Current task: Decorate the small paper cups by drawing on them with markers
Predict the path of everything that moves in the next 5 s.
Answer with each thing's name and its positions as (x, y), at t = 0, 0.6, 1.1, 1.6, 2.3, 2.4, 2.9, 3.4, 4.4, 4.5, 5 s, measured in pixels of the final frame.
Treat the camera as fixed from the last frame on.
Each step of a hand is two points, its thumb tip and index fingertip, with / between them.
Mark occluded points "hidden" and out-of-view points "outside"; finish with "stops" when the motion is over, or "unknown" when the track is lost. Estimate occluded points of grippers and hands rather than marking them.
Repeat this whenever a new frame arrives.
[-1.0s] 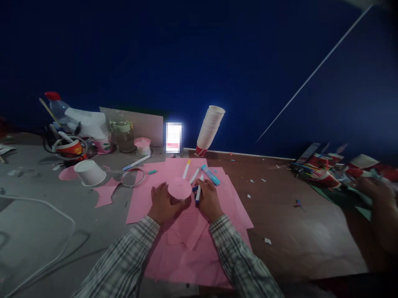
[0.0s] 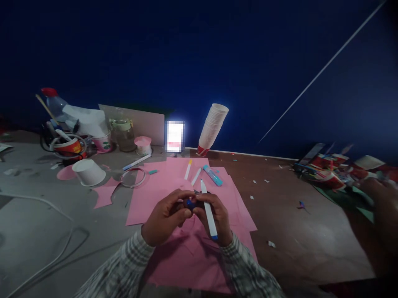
white marker with blue end: (210, 216) (207, 227) (208, 220) (215, 234) (209, 192) (206, 193) (196, 186) (202, 189) stops
blue marker cap: (190, 204) (176, 195) (181, 200) (189, 221) (207, 179) (206, 180) hidden hidden (205, 180) stops
white marker with green end: (197, 176) (197, 176) (197, 176) (197, 176) (197, 176) (197, 176) (197, 176) (196, 176) (180, 220) (178, 211) (186, 212)
pale yellow-green marker cap: (193, 183) (193, 183) (193, 183) (193, 183) hidden hidden hidden hidden (183, 209) (178, 208) (172, 200)
left hand: (195, 209)/(197, 199) (176, 187)/(178, 192) (184, 198)/(187, 204) (195, 239)/(193, 216) (160, 182)/(157, 174) (160, 184)/(157, 176) (160, 184)/(159, 178) (165, 185)/(165, 181) (189, 220)/(196, 210) (186, 215)/(193, 213) (177, 202)/(179, 213)
right hand: (194, 209)/(194, 199) (201, 234)/(184, 214) (200, 226)/(191, 205) (211, 243)/(191, 222) (205, 191)/(203, 181) (205, 194)/(201, 183) (198, 184)/(190, 180) (196, 182)/(189, 182) (186, 217)/(184, 220) (185, 216)/(184, 222) (182, 213)/(175, 230)

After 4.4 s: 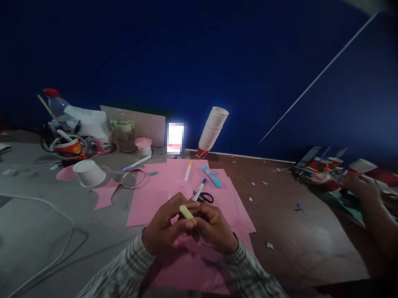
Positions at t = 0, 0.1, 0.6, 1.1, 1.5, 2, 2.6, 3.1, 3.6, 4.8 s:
white marker with green end: (190, 219) (187, 212) (191, 213) (197, 206) (200, 214) (228, 198) (234, 192) (225, 197) (215, 203) (208, 204)
pale yellow-green marker cap: (185, 211) (179, 210) (173, 202) (173, 196) (137, 174) hidden hidden hidden hidden hidden
left hand: (191, 221)/(197, 211) (188, 216)/(194, 214) (179, 203)/(181, 214) (179, 198)/(180, 208) (124, 167)/(131, 177) (155, 186)/(158, 183) (180, 208)/(173, 193) (183, 205)/(178, 191) (182, 204)/(177, 195) (183, 203)/(179, 196)
right hand: (188, 219)/(184, 222) (186, 217)/(185, 224) (184, 214)/(176, 232) (174, 210)/(171, 216) (188, 222)/(178, 241) (223, 194)/(220, 183) (219, 190)/(219, 181) unknown

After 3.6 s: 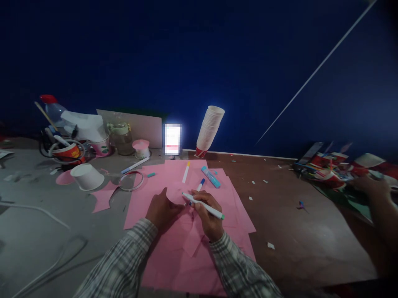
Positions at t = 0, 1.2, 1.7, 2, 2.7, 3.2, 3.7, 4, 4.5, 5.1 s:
white marker with green end: (204, 206) (203, 206) (203, 206) (203, 206) (203, 205) (203, 207) (203, 210) (202, 210) (207, 203) (216, 184)
right hand: (197, 201)/(193, 200) (196, 199)/(192, 200) (196, 200)/(192, 200) (196, 199)/(192, 200) (196, 199)/(192, 200) (196, 201)/(191, 202) (195, 202)/(191, 206) (195, 203)/(191, 207) (202, 198)/(198, 192) (207, 178)/(199, 175)

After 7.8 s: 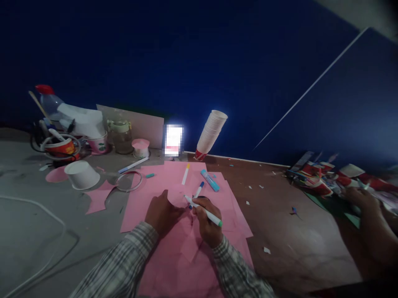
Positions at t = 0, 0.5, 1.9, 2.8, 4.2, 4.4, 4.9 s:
white marker with green end: (205, 212) (205, 210) (205, 214) (203, 213) (200, 217) (200, 217) (202, 221)
right hand: (199, 206)/(191, 202) (199, 205)/(192, 200) (201, 208)/(192, 205) (197, 207)/(190, 203) (193, 212)/(186, 206) (194, 212)/(187, 207) (197, 219)/(187, 212)

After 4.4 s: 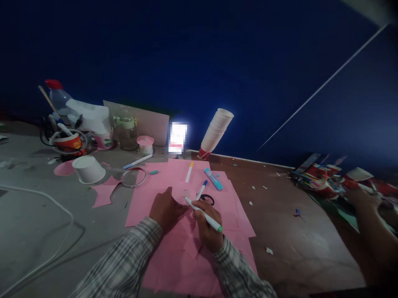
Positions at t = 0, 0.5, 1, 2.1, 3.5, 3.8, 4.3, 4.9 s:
white marker with green end: (205, 214) (207, 219) (205, 221) (206, 218) (199, 220) (200, 220) (203, 223) (205, 221)
right hand: (198, 210)/(191, 204) (202, 216)/(192, 210) (199, 218)/(190, 212) (200, 214)/(192, 208) (191, 216)/(186, 208) (191, 217)/(186, 208) (195, 217)/(189, 212) (198, 216)/(191, 210)

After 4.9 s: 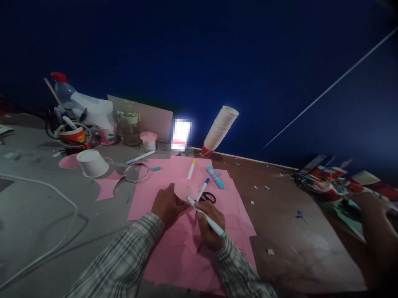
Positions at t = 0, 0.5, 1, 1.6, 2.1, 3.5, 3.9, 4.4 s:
white marker with green end: (207, 218) (203, 214) (202, 215) (216, 213) (211, 217) (211, 218) (212, 216) (204, 223)
right hand: (200, 212)/(193, 206) (195, 210)/(189, 204) (195, 212)/(189, 205) (212, 210)/(202, 199) (203, 209)/(196, 203) (202, 209)/(195, 203) (205, 207)/(198, 202) (195, 216)/(189, 208)

